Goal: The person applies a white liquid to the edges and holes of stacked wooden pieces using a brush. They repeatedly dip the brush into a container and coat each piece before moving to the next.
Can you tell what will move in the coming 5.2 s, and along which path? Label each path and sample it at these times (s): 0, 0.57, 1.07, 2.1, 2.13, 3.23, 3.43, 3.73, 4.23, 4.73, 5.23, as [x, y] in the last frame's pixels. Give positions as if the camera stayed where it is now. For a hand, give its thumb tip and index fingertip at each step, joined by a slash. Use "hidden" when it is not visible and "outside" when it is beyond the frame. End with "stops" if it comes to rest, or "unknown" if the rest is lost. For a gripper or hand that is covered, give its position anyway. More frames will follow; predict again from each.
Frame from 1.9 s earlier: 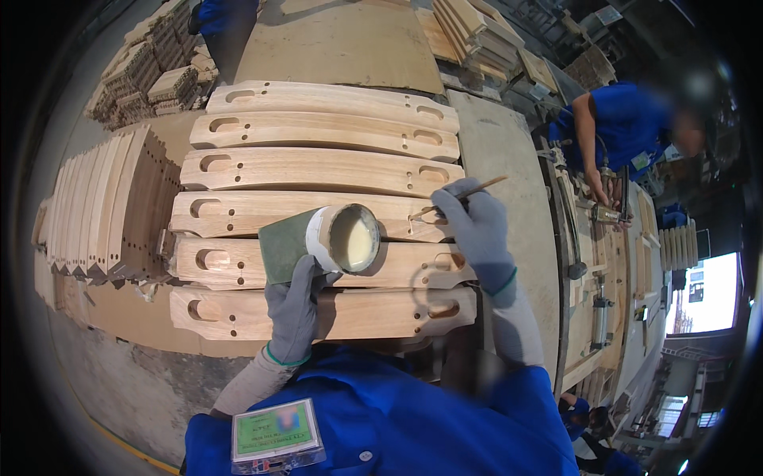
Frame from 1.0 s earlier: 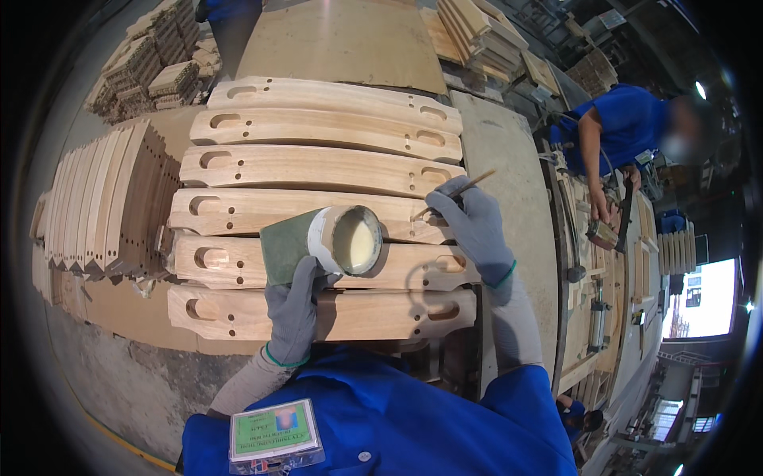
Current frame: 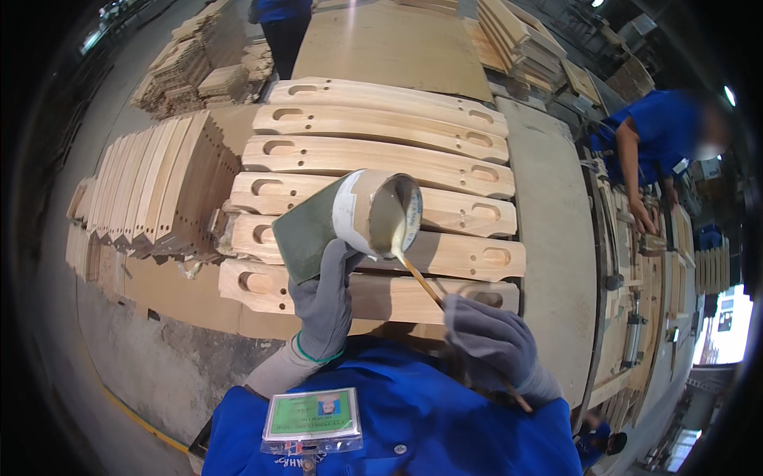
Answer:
green glue container with taped rim: [348, 221] [381, 230] [385, 246] [383, 250] [383, 248] [405, 252] stops
thin wooden brush: [460, 326] [508, 310] [523, 263] [516, 268] [523, 269] [519, 323] [503, 328] [510, 312] [504, 324] [510, 310] [528, 316]
left hand: [336, 256]/[336, 233] [357, 256]/[356, 233] [366, 263]/[370, 246] [366, 267]/[370, 254] [367, 267]/[371, 254] [387, 267]/[389, 249] stops
right hand: [458, 337]/[461, 333] [511, 315]/[525, 315] [507, 263]/[508, 262] [501, 269]/[506, 270] [504, 269]/[508, 270] [498, 321]/[505, 313] [483, 322]/[489, 321] [486, 311]/[493, 311] [481, 322]/[493, 323] [487, 308]/[495, 308] [506, 315]/[513, 312]

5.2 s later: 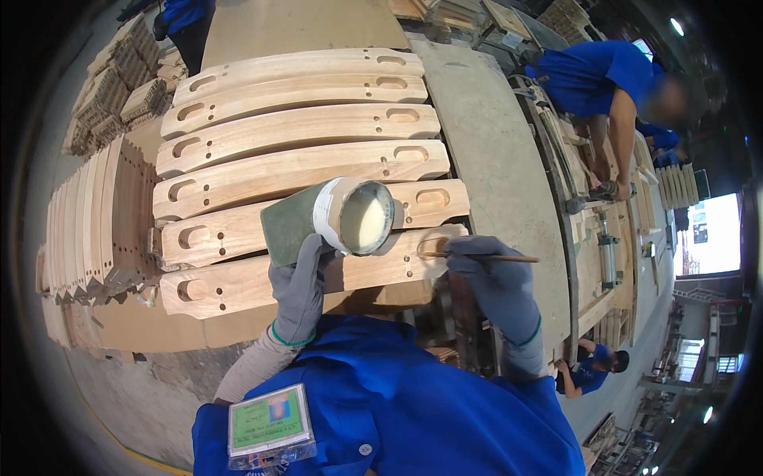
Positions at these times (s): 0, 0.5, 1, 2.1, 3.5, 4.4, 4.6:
green glue container with taped rim: [328, 221] [325, 250] [282, 246] [168, 343] [117, 429] [91, 389] [84, 373]
thin wooden brush: [479, 257] [462, 276] [452, 251] [283, 374] [130, 444] [110, 301] [134, 279]
left hand: [311, 241]/[309, 220] [304, 269]/[311, 252] [251, 267]/[266, 243] [149, 351]/[144, 329] [119, 439]/[118, 430] [93, 404]/[89, 394] [86, 390]/[82, 379]
right hand: [454, 261]/[461, 256] [436, 283]/[453, 275] [446, 269]/[459, 268] [305, 399]/[298, 398] [135, 445]/[132, 451] [104, 306]/[98, 273] [122, 281]/[133, 244]

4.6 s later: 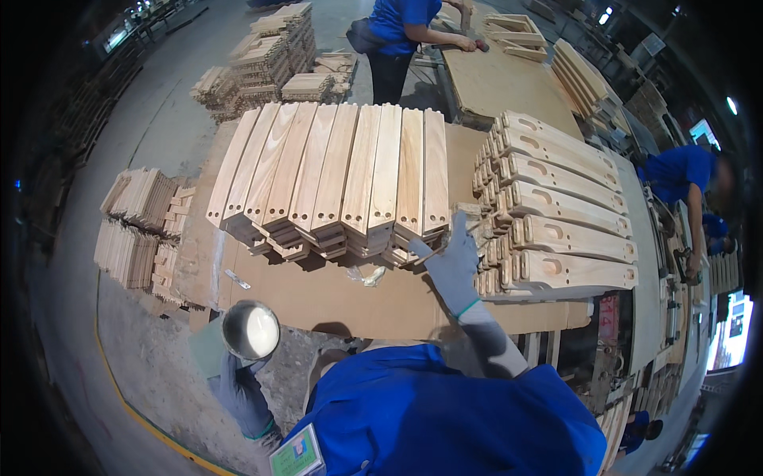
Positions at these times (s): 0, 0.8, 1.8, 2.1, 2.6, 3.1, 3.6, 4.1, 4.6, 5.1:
green glue container with taped rim: [238, 336] [212, 279] [167, 252] [160, 255] [152, 249] [142, 260] [154, 248] [149, 231] [149, 216] [170, 210]
thin wooden brush: [445, 246] [400, 242] [355, 222] [331, 217] [314, 188] [262, 213] [244, 189] [171, 258] [174, 236] [185, 226]
mitered wooden slat with holes: [435, 170] [428, 148] stops
mitered wooden slat with holes: [410, 169] [407, 147] stops
mitered wooden slat with holes: [385, 165] [385, 165] [384, 144] stops
mitered wooden slat with holes: [361, 165] [361, 165] [362, 144] stops
mitered wooden slat with holes: [336, 164] [336, 164] [344, 153] [343, 138] stops
mitered wooden slat with holes: [312, 164] [312, 164] [312, 164] [308, 143] [328, 138] stops
mitered wooden slat with holes: [290, 162] [290, 162] [290, 162] [290, 162] [299, 137] stops
mitered wooden slat with holes: [269, 161] [269, 161] [269, 161] [269, 161] [277, 139] stops
mitered wooden slat with holes: [250, 159] [250, 159] [250, 159] [250, 159] [250, 159] [255, 158] [256, 142] stops
mitered wooden slat with holes: [230, 164] [230, 164] [230, 164] [230, 164] [230, 164] [230, 164] [214, 153] [240, 147] stops
left hand: [231, 361]/[224, 342] [197, 299]/[194, 280] [158, 273]/[159, 258] [155, 277]/[153, 262] [149, 274]/[142, 258] [139, 281]/[135, 267] [143, 261]/[148, 247] [139, 243]/[142, 228] [145, 235]/[144, 223] [161, 227]/[163, 215]
right hand: [415, 244]/[462, 214] [364, 244]/[414, 209] [330, 221]/[361, 189] [307, 223]/[334, 186] [290, 201]/[312, 170] [237, 227]/[265, 189] [234, 187]/[237, 174] [170, 266]/[166, 255] [174, 242]/[176, 235] [186, 221]/[186, 224]

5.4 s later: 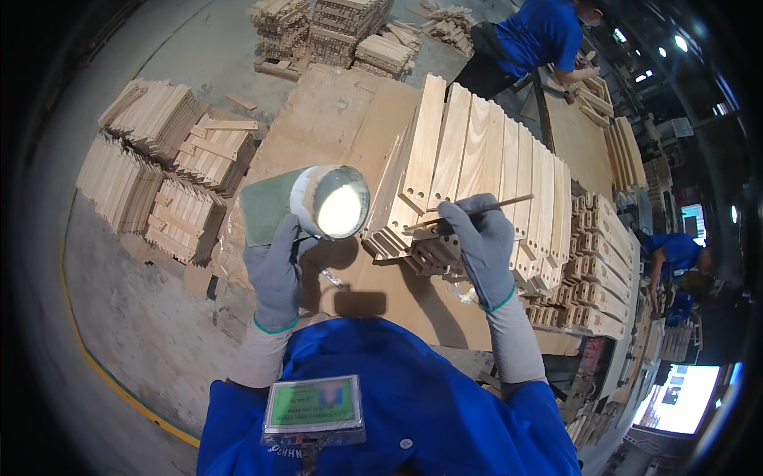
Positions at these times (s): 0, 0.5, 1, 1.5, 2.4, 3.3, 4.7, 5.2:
green glue container with taped rim: [305, 206] [287, 208] [291, 208] [309, 214] [302, 201] [287, 196] [353, 222] [337, 213]
thin wooden brush: [470, 213] [456, 205] [442, 213] [479, 230] [499, 221] [479, 219] [481, 281] [489, 254]
left hand: [288, 227]/[287, 205] [269, 231]/[271, 209] [272, 230]/[274, 210] [292, 241]/[296, 220] [287, 231]/[289, 204] [274, 228]/[271, 201] [326, 252]/[334, 232] [318, 234]/[320, 212]
right hand: [446, 207]/[451, 216] [424, 205]/[433, 213] [416, 213]/[420, 214] [456, 228]/[458, 216] [495, 211]/[493, 217] [456, 214]/[461, 218] [487, 281]/[494, 277] [501, 249]/[503, 252]

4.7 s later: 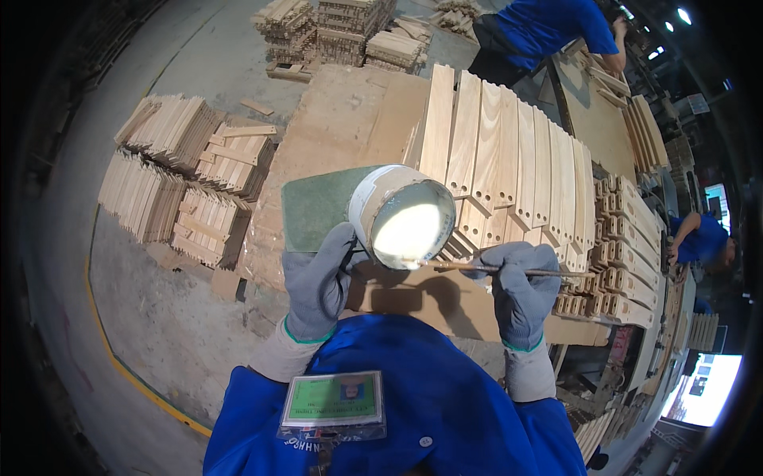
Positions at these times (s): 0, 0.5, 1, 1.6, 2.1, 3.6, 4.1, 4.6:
green glue container with taped rim: [368, 215] [354, 207] [348, 205] [349, 202] [356, 207] [357, 201] [355, 197] [351, 206]
thin wooden brush: [501, 270] [509, 242] [518, 219] [518, 221] [510, 218] [543, 232] [540, 231] [532, 227]
left hand: [343, 246]/[350, 226] [335, 229]/[337, 207] [327, 224]/[327, 204] [325, 222]/[321, 196] [332, 230]/[334, 206] [343, 239]/[343, 209] [342, 236]/[340, 205] [330, 247]/[334, 219]
right hand: [507, 270]/[513, 265] [522, 236]/[524, 240] [495, 211]/[499, 225] [496, 216]/[503, 223] [488, 214]/[493, 220] [530, 225]/[529, 232] [520, 226]/[524, 237] [514, 224]/[515, 232]

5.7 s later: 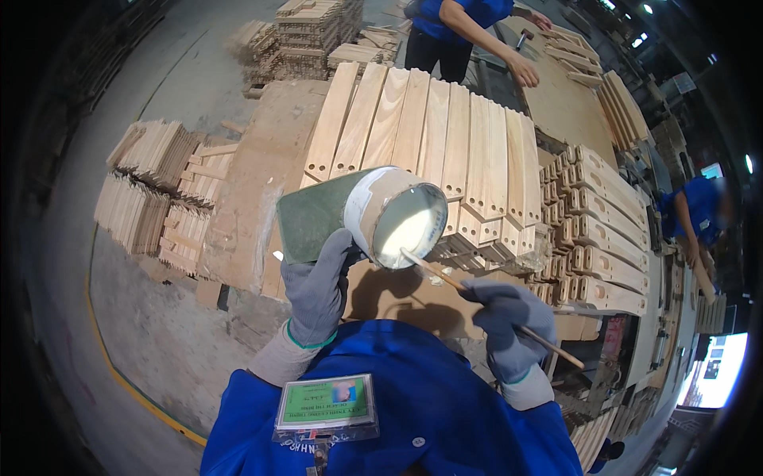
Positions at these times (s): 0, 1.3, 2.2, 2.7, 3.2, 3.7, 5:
green glue container with taped rim: [362, 217] [296, 214] [305, 219] [329, 210] [341, 216] [323, 216] [324, 215]
thin wooden brush: [491, 307] [462, 209] [462, 209] [421, 326] [453, 291] [486, 209] [490, 208]
left hand: [339, 243]/[342, 219] [273, 243]/[280, 220] [285, 239]/[292, 218] [313, 239]/[313, 218] [323, 238]/[325, 222] [302, 241]/[306, 222] [301, 238]/[308, 219]
right hand: [467, 320]/[472, 310] [440, 207]/[451, 218] [451, 204]/[451, 214] [418, 335]/[405, 324] [447, 295]/[447, 292] [465, 205]/[470, 215] [472, 205]/[474, 216]

